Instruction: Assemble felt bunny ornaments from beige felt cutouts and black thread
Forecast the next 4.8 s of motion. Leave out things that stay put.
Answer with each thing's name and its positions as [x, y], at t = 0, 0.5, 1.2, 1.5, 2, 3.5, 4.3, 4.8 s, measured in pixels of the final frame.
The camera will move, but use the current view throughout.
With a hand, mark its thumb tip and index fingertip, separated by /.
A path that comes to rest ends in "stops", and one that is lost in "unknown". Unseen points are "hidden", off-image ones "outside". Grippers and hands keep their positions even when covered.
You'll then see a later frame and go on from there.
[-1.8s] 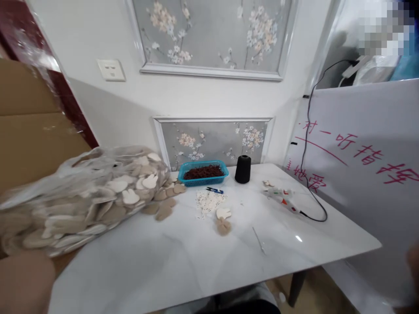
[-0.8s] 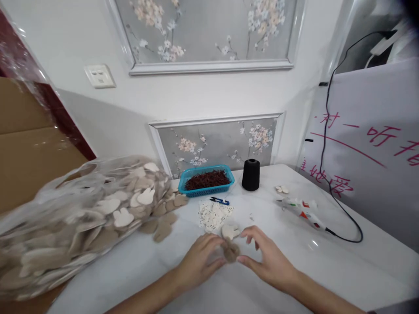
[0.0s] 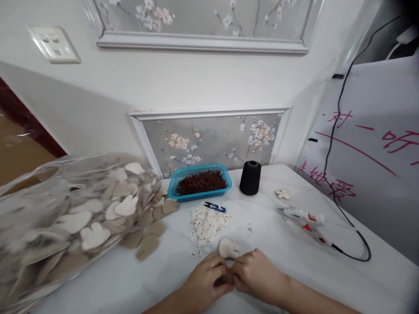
gathered tan felt piece: [228, 276] [231, 275] [228, 277] [230, 275] [226, 278] hidden [185, 270] [185, 270]
left hand: [233, 289]/[232, 285] [233, 287]/[231, 285] [234, 292]/[233, 273] [224, 279]/[228, 277] [215, 280]/[222, 281] unknown
right hand: [235, 276]/[237, 278] [244, 271]/[240, 276] [236, 267]/[235, 273] [238, 268]/[238, 275] [233, 271]/[233, 282] unknown

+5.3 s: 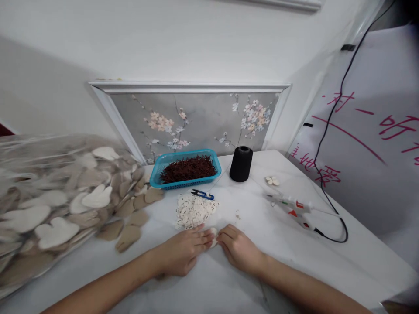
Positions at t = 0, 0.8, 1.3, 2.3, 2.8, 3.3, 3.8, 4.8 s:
cream felt bunny cutout with tan back: [213, 236] [215, 237] [238, 203] [223, 232] [221, 242] [231, 246] [210, 268] [217, 253]
black thread strand: hidden hidden [229, 148] [236, 187] [227, 208] [218, 230] [221, 232] [225, 235]
left hand: [197, 256]/[218, 245] [218, 218]/[221, 207] [227, 145]/[229, 152] [230, 194]/[230, 201] [216, 248]/[218, 232] [206, 270]/[205, 263] [200, 293]/[211, 282] [219, 279]/[215, 290]
right hand: [221, 242]/[218, 245] [225, 242]/[221, 244] [247, 208]/[245, 211] [232, 236]/[230, 237] [227, 247]/[224, 248] [242, 255]/[240, 260] [225, 276]/[219, 280] [231, 258]/[229, 264]

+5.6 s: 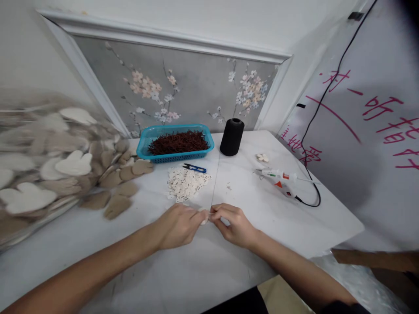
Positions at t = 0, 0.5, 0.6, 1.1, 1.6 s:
cream felt bunny cutout with tan back: [206, 215] [210, 206] [206, 210] [198, 223] [205, 226]
black thread strand: [214, 188] [217, 185] [213, 190] [208, 198] [213, 186]
left hand: [197, 220]/[201, 223] [210, 220]/[202, 231] [204, 224]/[201, 231] [198, 237]/[199, 238] [205, 215]/[215, 208]
right hand: [214, 220]/[213, 224] [218, 213]/[218, 212] [214, 214]/[213, 213] [207, 233]/[203, 236] [216, 229]/[211, 234]

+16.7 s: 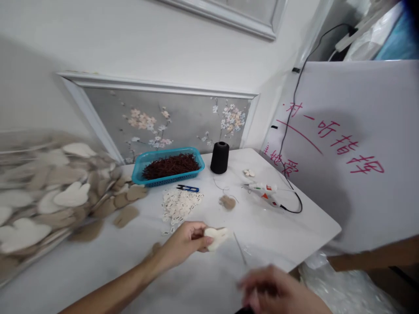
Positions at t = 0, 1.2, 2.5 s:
cream felt bunny cutout with tan back: [215, 237] [189, 236] [194, 216]
left hand: [214, 240]/[211, 243] [172, 262]/[175, 262] [177, 219]/[177, 229]

